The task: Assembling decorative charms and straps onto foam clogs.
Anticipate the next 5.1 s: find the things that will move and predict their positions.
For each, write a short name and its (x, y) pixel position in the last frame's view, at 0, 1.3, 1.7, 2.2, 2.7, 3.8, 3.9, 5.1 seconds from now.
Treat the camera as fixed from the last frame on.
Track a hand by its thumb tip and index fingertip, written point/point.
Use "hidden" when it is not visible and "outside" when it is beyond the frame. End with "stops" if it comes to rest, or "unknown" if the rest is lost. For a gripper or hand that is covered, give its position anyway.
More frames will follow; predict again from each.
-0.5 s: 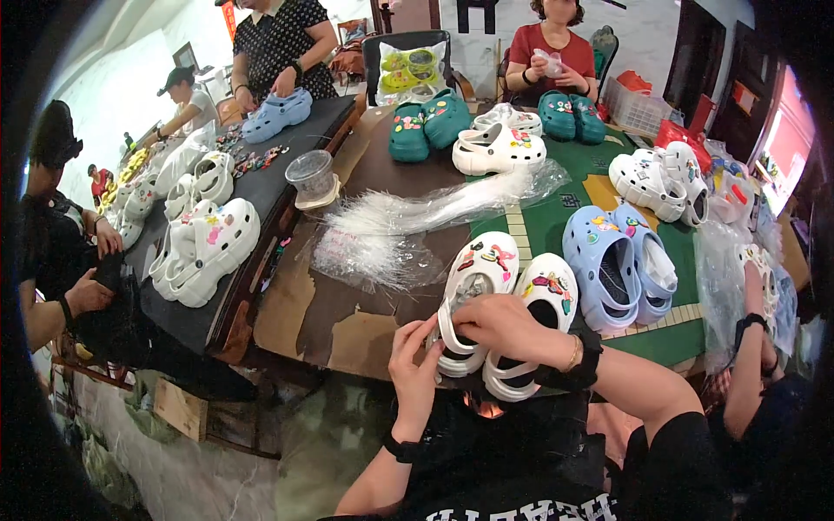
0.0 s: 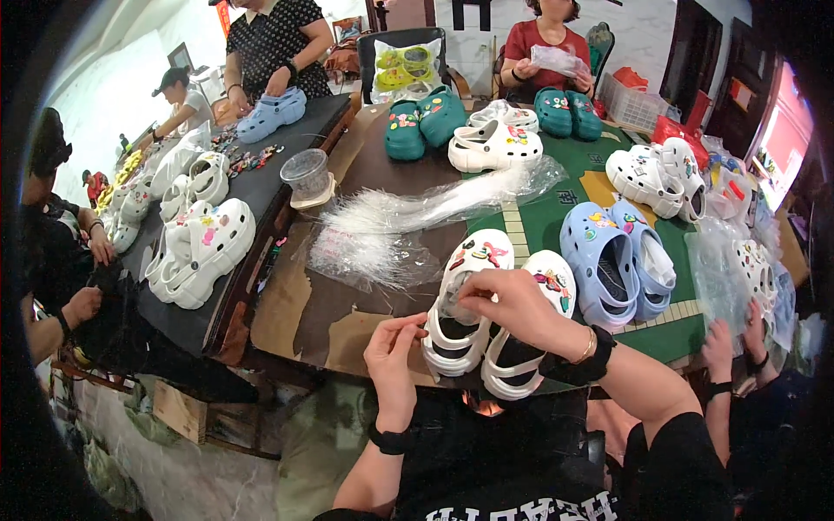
thin clear plastic loop tie: (440, 314) (427, 327) (417, 334) (419, 332) (423, 310) (431, 315) (431, 315) (441, 318)
left hand: (410, 324)/(414, 320) (413, 324)/(416, 324) (402, 335)/(404, 336) (409, 335)/(410, 334) (414, 316)/(419, 311) (433, 320)/(437, 317) stops
right hand: (466, 305)/(467, 301) (437, 330)/(441, 321) (432, 335)/(438, 327) (435, 335)/(435, 328) (431, 308)/(430, 301) (436, 314)/(438, 308) (435, 315)/(438, 309) (446, 322)/(443, 312)

